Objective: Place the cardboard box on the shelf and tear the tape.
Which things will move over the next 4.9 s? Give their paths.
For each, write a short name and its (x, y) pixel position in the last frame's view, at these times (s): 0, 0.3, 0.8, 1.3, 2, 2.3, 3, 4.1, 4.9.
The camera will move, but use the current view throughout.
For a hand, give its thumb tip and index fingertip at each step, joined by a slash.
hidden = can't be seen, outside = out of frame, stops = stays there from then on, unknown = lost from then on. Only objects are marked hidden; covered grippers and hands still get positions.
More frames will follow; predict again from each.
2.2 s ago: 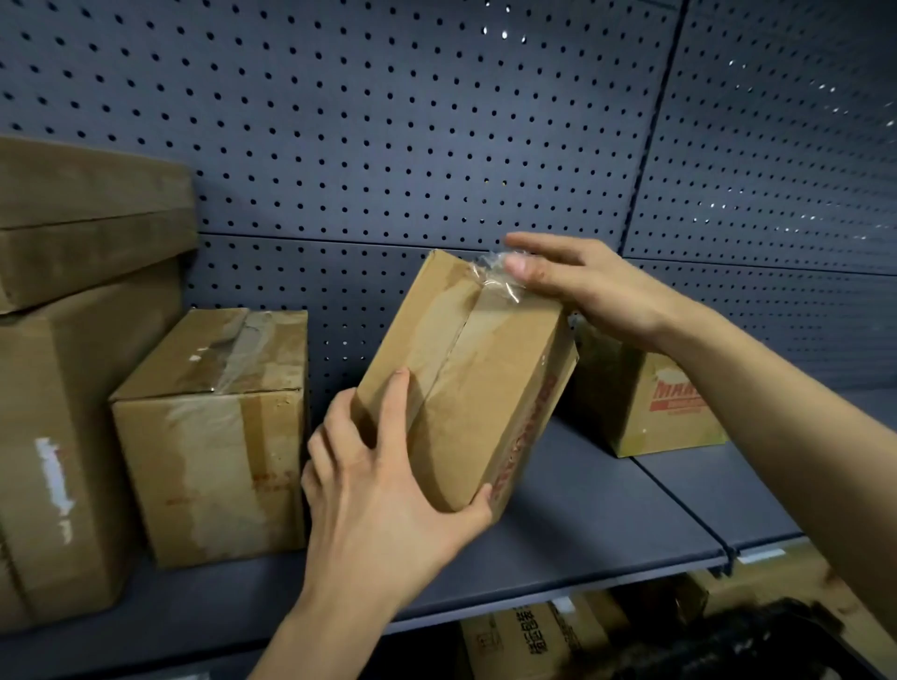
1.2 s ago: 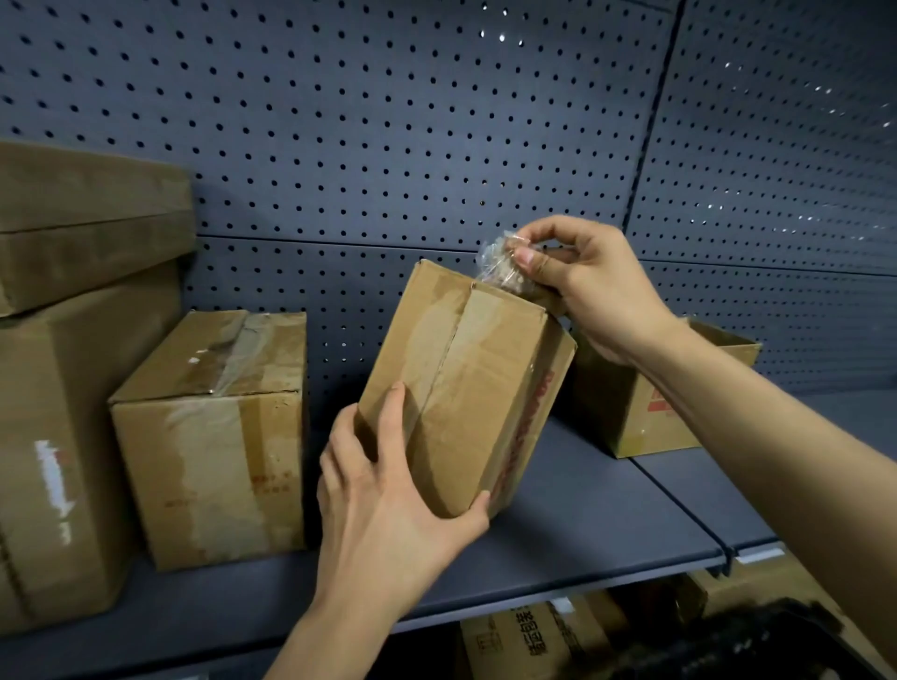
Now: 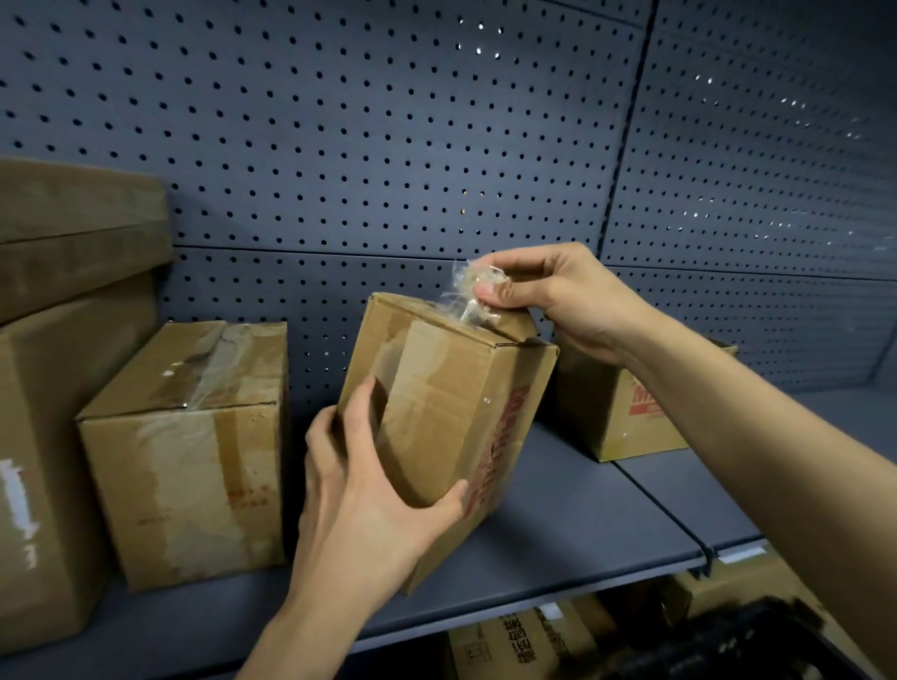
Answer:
cardboard box with red MAKEUP print: (448, 418) (448, 423) (446, 425) (459, 417) (462, 415) (465, 415) (460, 420) (447, 449) (454, 444)
crumpled clear tape piece: (475, 290) (522, 250) (594, 309) (619, 321) (613, 330) (619, 328) (620, 337) stops
left hand: (474, 498)/(375, 372) (471, 512)/(368, 384) (481, 515)/(365, 394) (493, 498)/(379, 386) (495, 498)/(388, 389) (493, 498)/(387, 391) (491, 496)/(375, 392) (457, 476)/(364, 386) (371, 476)/(378, 411)
right hand: (483, 297)/(472, 276) (532, 239)/(517, 235) (592, 300)/(594, 276) (613, 312)/(639, 292) (619, 328)/(613, 332) (624, 326)/(621, 330) (606, 307)/(601, 308) (444, 390)/(455, 398) (490, 402)/(530, 395)

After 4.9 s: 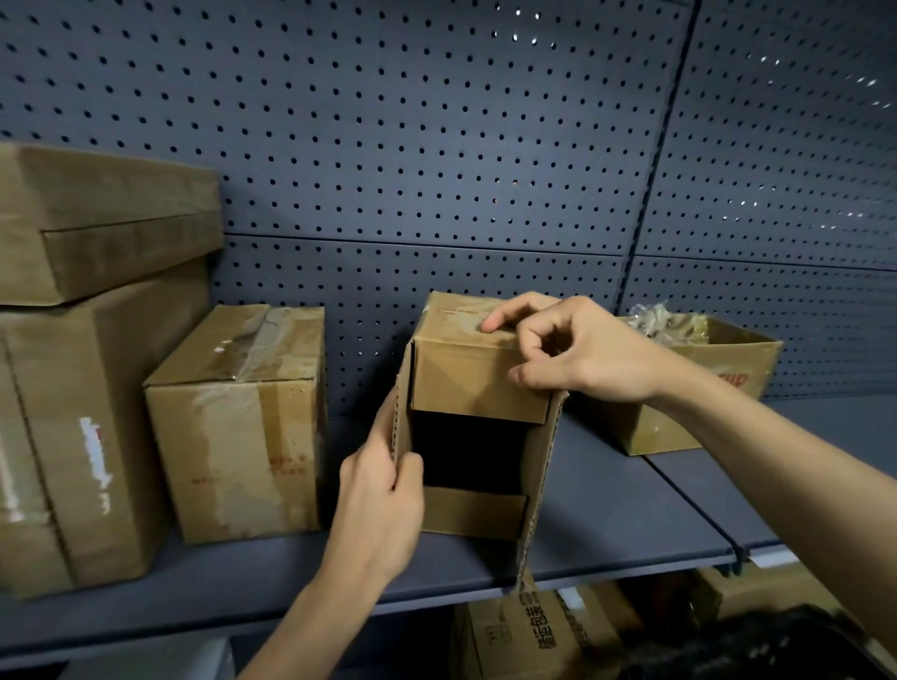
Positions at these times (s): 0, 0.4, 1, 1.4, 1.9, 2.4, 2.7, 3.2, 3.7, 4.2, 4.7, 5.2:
cardboard box with red MAKEUP print: (479, 425) (478, 422) (505, 416) (498, 440) (501, 456) (496, 450) (493, 445) (494, 386) (484, 377) (496, 371) (501, 434) (482, 440)
left hand: (400, 451)/(408, 391) (409, 427)/(419, 400) (439, 422)/(438, 350) (473, 457)/(344, 362) (448, 491)/(377, 372) (395, 502)/(409, 404) (382, 411)/(387, 393) (419, 437)/(385, 380) (399, 421)/(376, 372) (358, 402)/(377, 419) (398, 439)/(396, 430) (391, 488)/(380, 437)
right hand: (515, 385)/(554, 379) (479, 402)/(457, 301) (512, 394)/(546, 310) (560, 423)/(572, 388) (597, 456)/(577, 413) (611, 460)/(584, 415) (603, 393)/(564, 415) (594, 402)/(576, 359) (560, 424)/(565, 374) (615, 366)/(579, 366) (604, 405)/(566, 403) (591, 441)/(562, 422)

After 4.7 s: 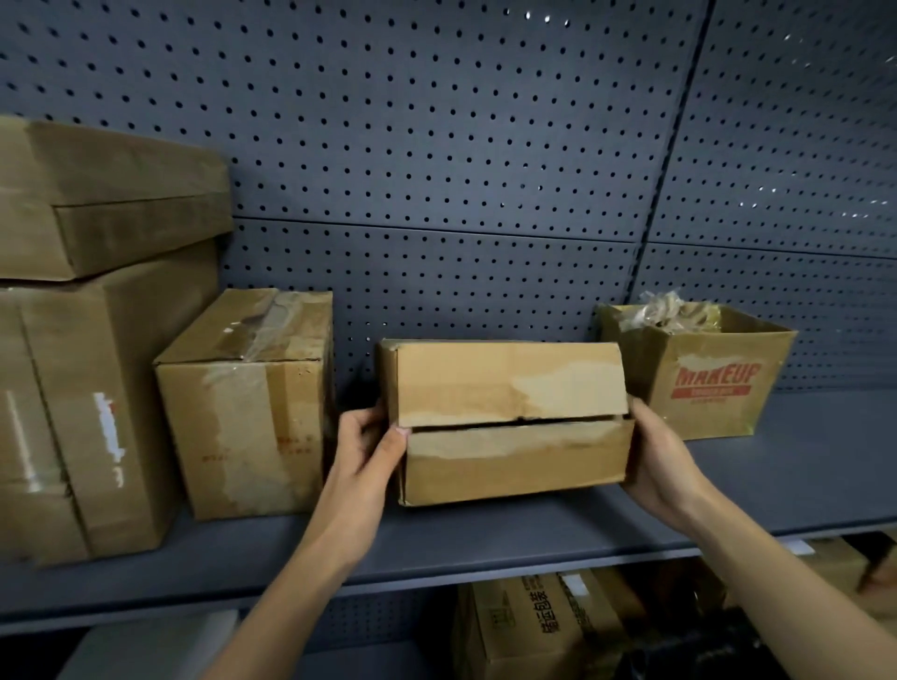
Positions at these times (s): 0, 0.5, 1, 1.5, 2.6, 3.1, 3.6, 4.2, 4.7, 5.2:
cardboard box with red MAKEUP print: (507, 418) (488, 425) (487, 430) (491, 431) (488, 451) (497, 451) (513, 444) (527, 477) (501, 495) (490, 491)
left hand: (403, 420)/(402, 412) (397, 470)/(386, 420) (442, 475)/(390, 418) (454, 462)/(376, 420) (462, 468)/(325, 390) (440, 504)/(386, 396) (380, 516)/(416, 415) (374, 535)/(475, 468) (468, 506)/(471, 518) (438, 501)/(454, 471)
right hand: (612, 392)/(574, 388) (598, 428)/(569, 408) (572, 484)/(572, 417) (518, 467)/(581, 414) (538, 489)/(600, 392) (560, 484)/(578, 426) (640, 502)/(616, 419) (621, 444)/(601, 465) (563, 477)/(554, 434) (536, 476)/(531, 458)

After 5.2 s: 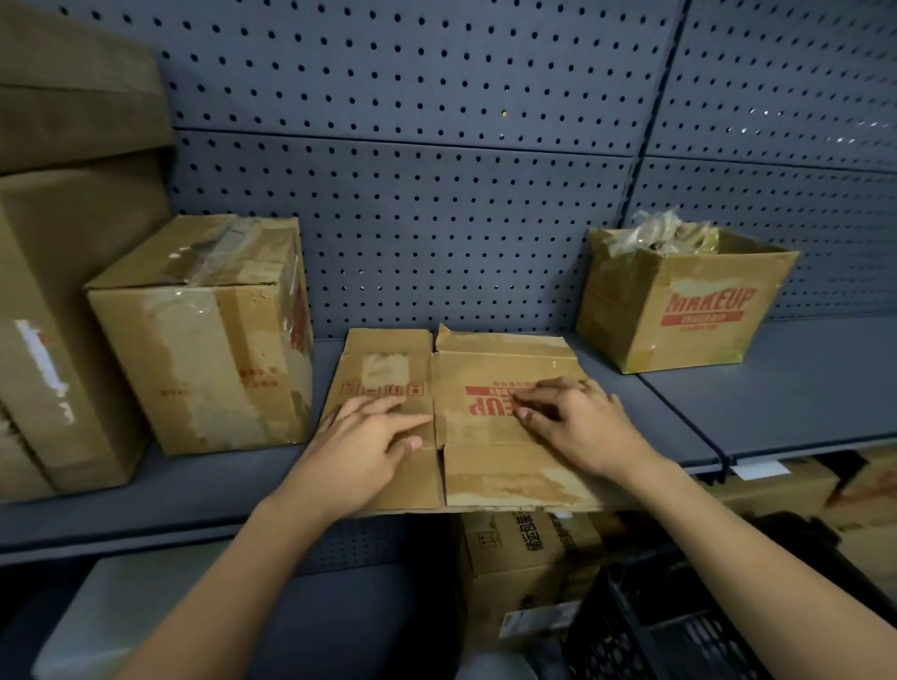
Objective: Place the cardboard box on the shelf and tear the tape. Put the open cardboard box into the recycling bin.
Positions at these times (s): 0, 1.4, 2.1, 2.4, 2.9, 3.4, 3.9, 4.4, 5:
cardboard box with red MAKEUP print: (469, 421) outside outside outside outside outside outside hidden hidden
left hand: (418, 432)/(434, 402) (759, 563)/(752, 457) outside/(778, 638) outside/(755, 678) outside (769, 657)/(760, 636) (763, 554)/(743, 520) (367, 412)/(358, 375) (205, 344)/(167, 271)
right hand: (519, 406)/(514, 389) outside outside outside outside outside (821, 584)/(842, 555) (460, 401)/(484, 347) (247, 311)/(248, 254)

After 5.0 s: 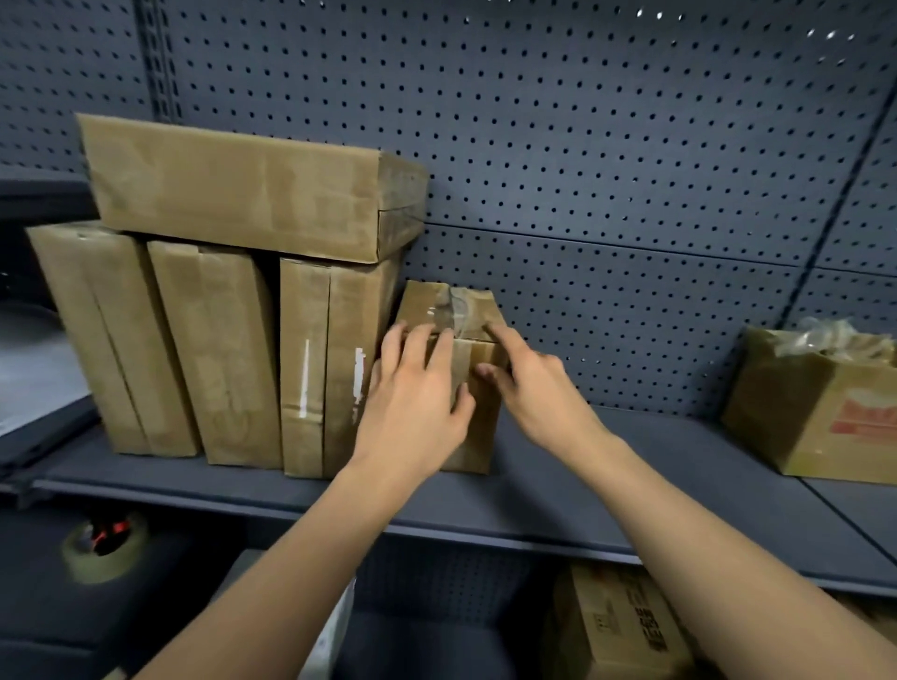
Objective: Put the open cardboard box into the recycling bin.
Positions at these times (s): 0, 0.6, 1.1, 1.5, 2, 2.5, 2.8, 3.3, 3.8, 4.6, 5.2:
small taped brown cardboard box: (455, 372) (569, 391) (580, 392) (567, 383) stops
clear packing tape strip: (461, 315) (582, 334) (586, 337) (579, 340) (575, 342) (577, 343) (575, 343) (576, 343) (576, 344) (577, 347) (582, 354)
left hand: (463, 383)/(442, 327) (562, 384)/(555, 334) (545, 407)/(543, 336) (553, 408)/(539, 339) (556, 406)/(544, 345) (553, 406)/(544, 346) (550, 417)/(546, 346) (554, 407)/(546, 346) (555, 405)/(548, 346) (550, 416)/(547, 346) (550, 420)/(545, 348)
right hand: (484, 362)/(486, 320) (620, 385)/(617, 342) (610, 402)/(621, 355) (559, 391)/(610, 349) (563, 391)/(608, 351) (559, 391)/(607, 350) (580, 396)/(611, 350) (558, 398)/(607, 351) (558, 400)/(606, 352) (557, 404)/(585, 396) (578, 400)/(584, 405)

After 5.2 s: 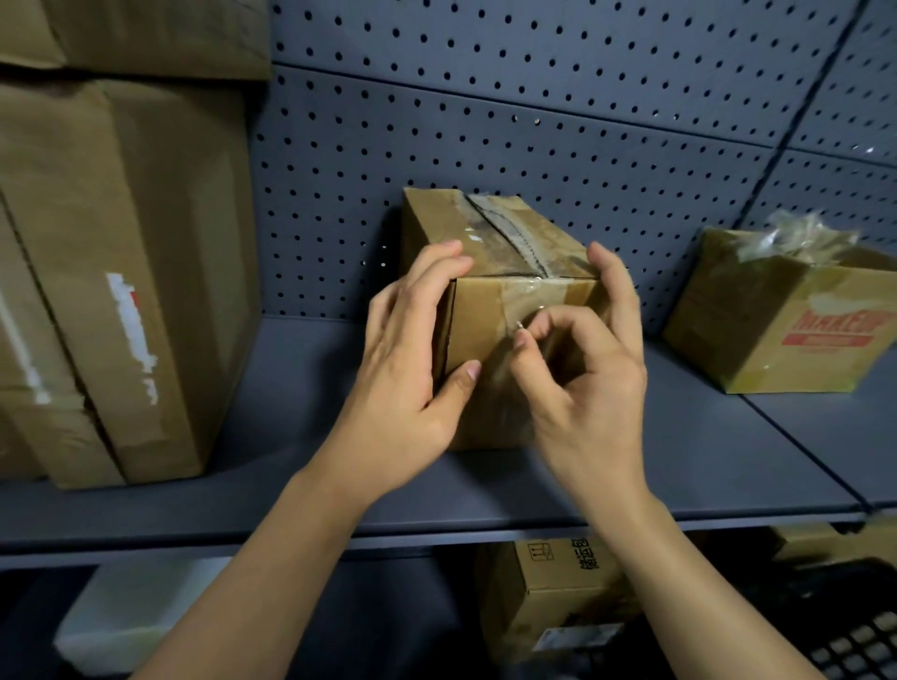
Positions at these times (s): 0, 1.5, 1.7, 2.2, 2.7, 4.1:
small taped brown cardboard box: (502, 315) (523, 322) (529, 318) (526, 312) (529, 303) (540, 306)
clear packing tape strip: (521, 266) (563, 233) (548, 232) (546, 219) (543, 197) (531, 210)
left hand: (475, 366)/(466, 260) (462, 361)/(478, 261) (498, 338)/(506, 244) (567, 353)/(580, 242) (535, 371)/(562, 297) (635, 278)/(467, 184)
right hand: (515, 335)/(523, 343) (627, 193)/(632, 203) (620, 202)/(606, 208) (585, 183)/(566, 222) (591, 136)/(572, 157) (544, 222)/(547, 227)

